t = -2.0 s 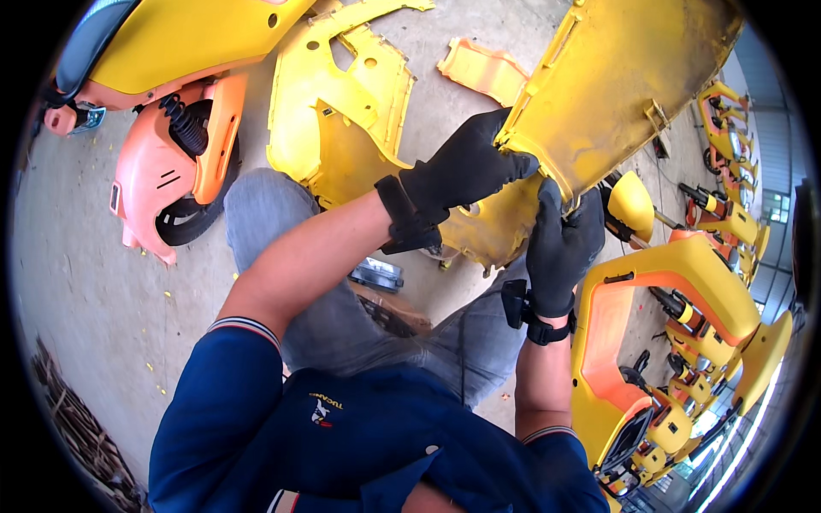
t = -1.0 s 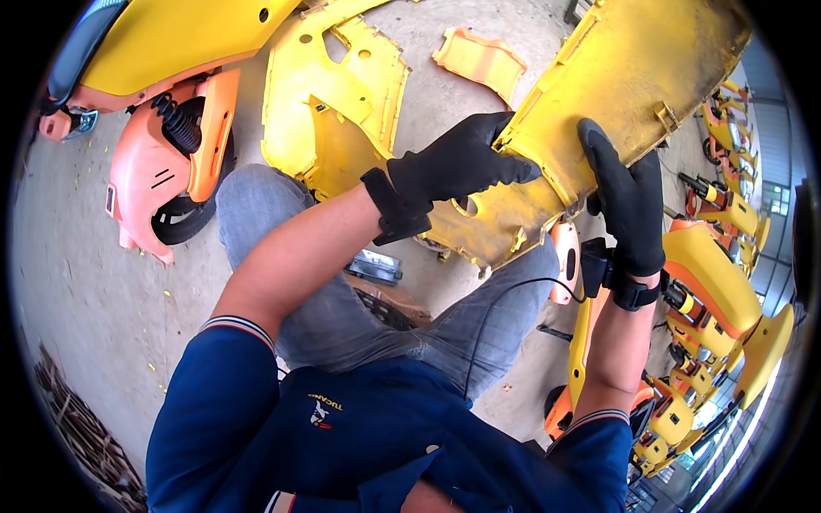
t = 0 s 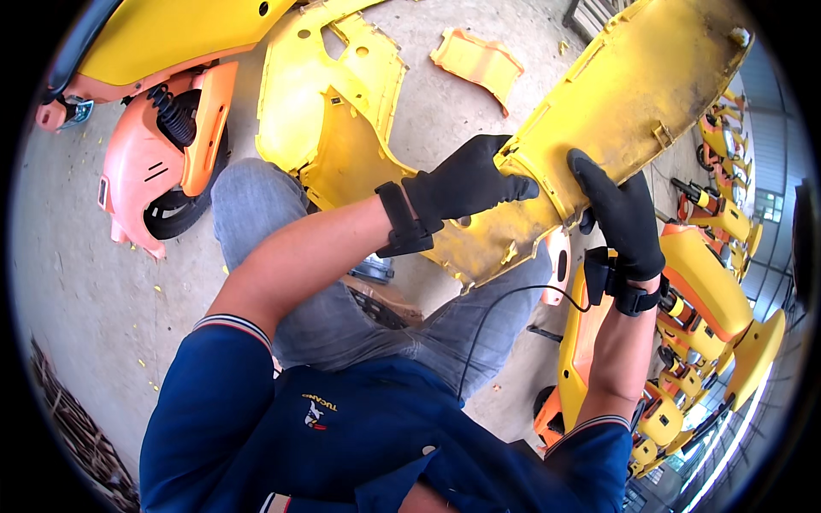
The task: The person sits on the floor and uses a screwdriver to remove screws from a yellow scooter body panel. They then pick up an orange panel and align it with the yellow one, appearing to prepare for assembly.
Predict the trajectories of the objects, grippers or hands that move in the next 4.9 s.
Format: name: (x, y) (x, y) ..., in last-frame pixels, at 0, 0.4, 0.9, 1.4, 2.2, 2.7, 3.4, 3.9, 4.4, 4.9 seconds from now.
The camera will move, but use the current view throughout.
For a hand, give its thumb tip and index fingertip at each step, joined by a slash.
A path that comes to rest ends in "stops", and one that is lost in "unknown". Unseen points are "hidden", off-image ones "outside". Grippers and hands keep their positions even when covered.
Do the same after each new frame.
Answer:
long yellow scooter body panel: (575, 154) (573, 154) (572, 163) (571, 159) (573, 154) (574, 143) (565, 113) (544, 104) (480, 91) (422, 70)
left hand: (532, 190)/(529, 172) (535, 190)/(535, 167) (535, 205)/(538, 176) (533, 200)/(536, 169) (537, 183)/(546, 138) (537, 170)/(529, 163) (531, 143)/(531, 134) (525, 125)/(519, 119) (448, 92)/(475, 64) (426, 86)/(417, 46)
right hand: (579, 163)/(572, 162) (563, 169)/(562, 163) (576, 180)/(569, 179) (574, 189)/(567, 181) (574, 179)/(567, 181) (569, 173)/(563, 175) (548, 194)/(560, 180) (544, 154)/(550, 156) (515, 181)/(507, 184) (428, 235)/(426, 234)

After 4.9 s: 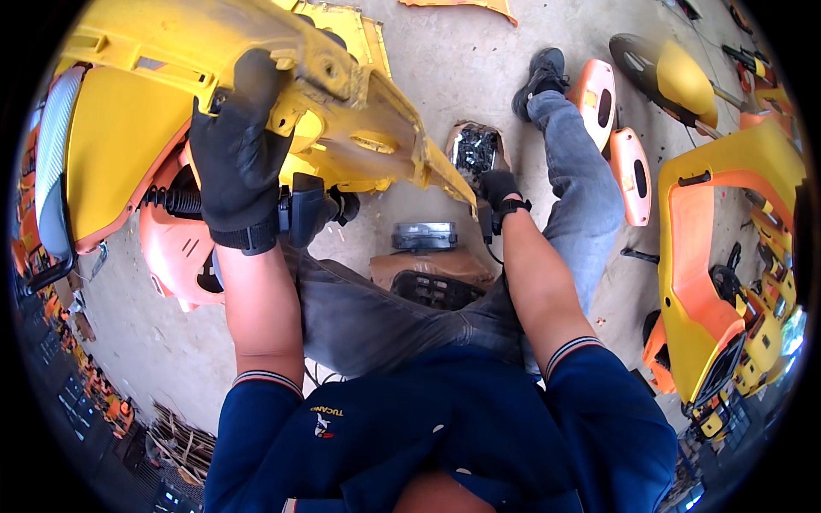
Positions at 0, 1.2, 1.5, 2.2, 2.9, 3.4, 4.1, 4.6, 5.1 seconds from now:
long yellow scooter body panel: (289, 71) (279, 138) (285, 135) (289, 127) (264, 157) (296, 114) (293, 125) (294, 120) (299, 111)
left hand: (289, 96)/(278, 43) (205, 199)/(212, 165) (203, 221)/(216, 175) (197, 196)/(226, 146) (263, 67)/(278, 64) (222, 129)/(260, 94) (223, 275)/(277, 167) (230, 274)/(294, 160) (236, 215)/(306, 123)
right hand: (482, 183)/(480, 182) (467, 172)/(471, 157) (459, 176)/(461, 169) (461, 176)/(463, 168) (496, 163)/(496, 169) (473, 166)/(478, 161) (468, 166)/(474, 158) (462, 171)/(463, 160) (460, 160)/(467, 151)

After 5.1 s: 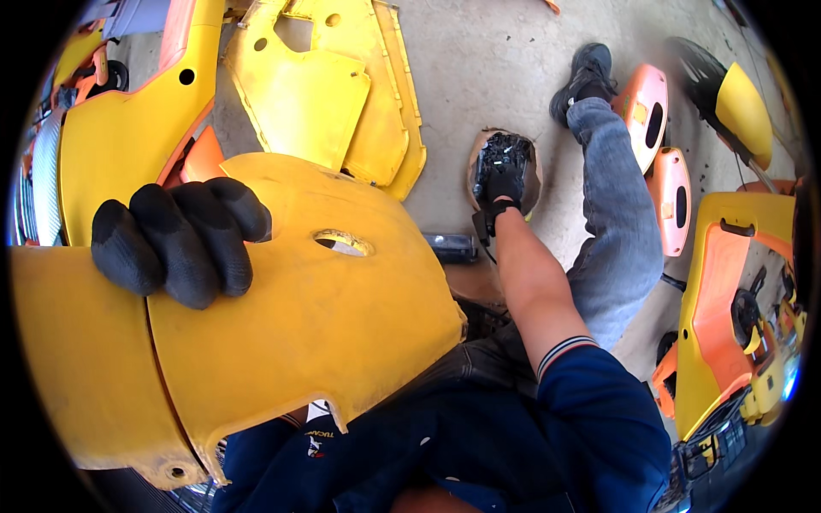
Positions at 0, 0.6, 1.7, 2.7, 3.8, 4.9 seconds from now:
long yellow scooter body panel: (218, 336) (209, 341) (168, 187) (170, 167) (182, 154) (183, 166)
left hand: (216, 511)/(224, 423) (157, 359)/(202, 236) (180, 290)/(265, 160) (199, 277)/(279, 166) (213, 257)/(242, 148) (209, 267)/(251, 155)
right hand: (487, 163)/(496, 152) (492, 176)/(493, 167) (373, 240)/(379, 222) (314, 302)/(296, 205) (505, 283)/(491, 231) (359, 474)/(333, 468)

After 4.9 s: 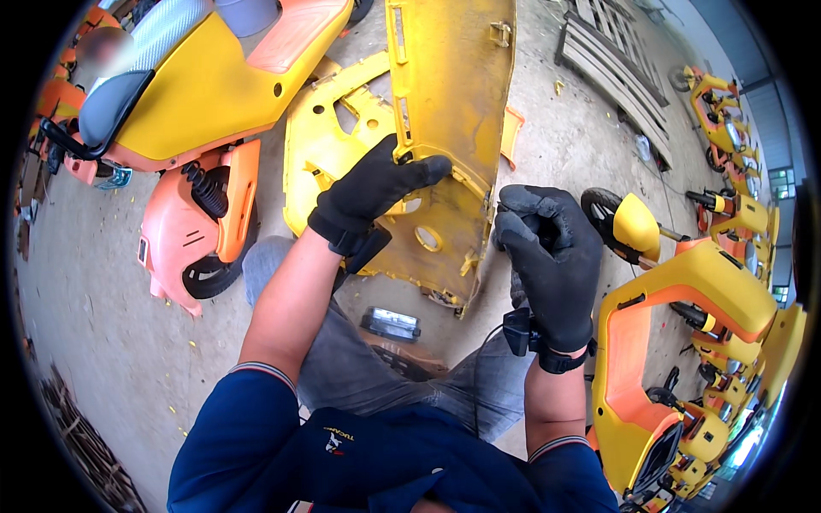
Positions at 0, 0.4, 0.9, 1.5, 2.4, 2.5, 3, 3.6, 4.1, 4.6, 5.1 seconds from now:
long yellow scooter body panel: (449, 132) (454, 135) (454, 134) (456, 133) (459, 133) (460, 134) (460, 132) (468, 139) (472, 136) (473, 137) (466, 132)
left hand: (447, 161)/(452, 149) (452, 163)/(455, 149) (451, 163)/(453, 150) (451, 164)/(454, 150) (454, 164)/(457, 152) (456, 165)/(459, 154) (456, 164)/(457, 150) (460, 171)/(461, 155) (464, 164)/(473, 153) (465, 173)/(471, 151) (459, 167)/(463, 147)
right hand: (506, 224)/(512, 199) (507, 222)/(510, 198) (507, 225)/(507, 202) (508, 223)/(509, 202) (508, 212)/(507, 207) (508, 212)/(507, 207) (509, 222)/(509, 200) (513, 218)/(510, 209) (515, 219)/(515, 198) (496, 214)/(510, 186) (511, 222)/(527, 179)

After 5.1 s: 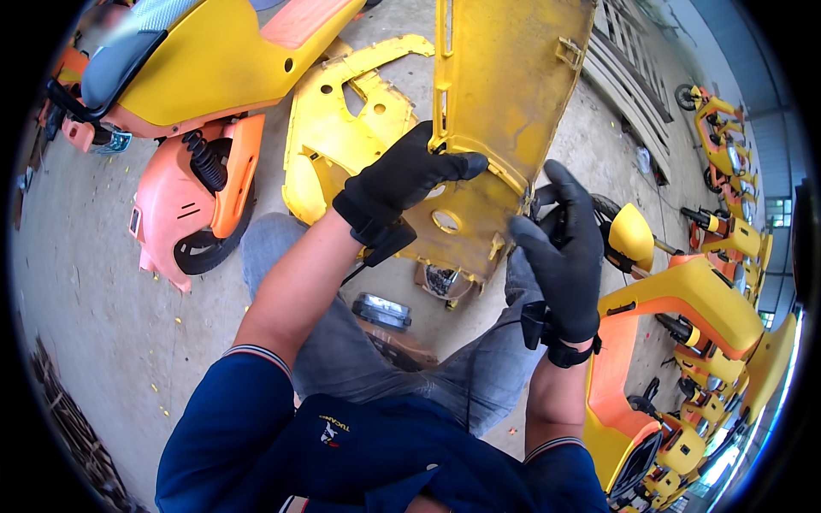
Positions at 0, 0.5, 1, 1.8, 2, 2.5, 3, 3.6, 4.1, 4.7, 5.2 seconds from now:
right hand: (529, 219)/(548, 178) (478, 274)/(476, 263) (573, 236)/(573, 213) (575, 239)/(582, 211) (577, 240)/(582, 215) (581, 240)/(578, 211) (563, 241)/(578, 213) (566, 238)/(578, 215) (571, 231)/(576, 209) (564, 234)/(573, 214) (562, 236)/(572, 211)

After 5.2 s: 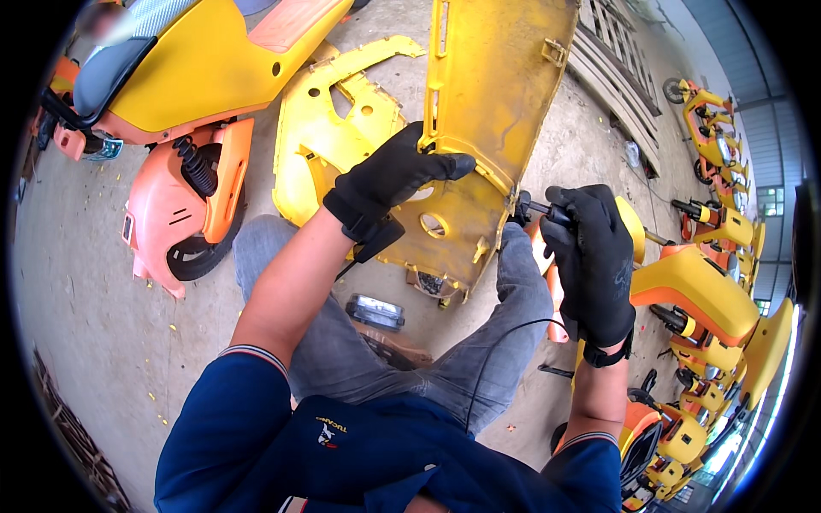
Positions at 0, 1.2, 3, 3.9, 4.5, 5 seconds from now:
long yellow scooter body panel: (480, 126) (488, 131) (485, 129) (481, 122) (489, 122) (493, 110)
right hand: (548, 226)/(557, 201) (552, 227)/(548, 214) (574, 233)/(572, 194) (580, 228)/(575, 196) (601, 210)/(587, 197) (570, 225)/(558, 210)

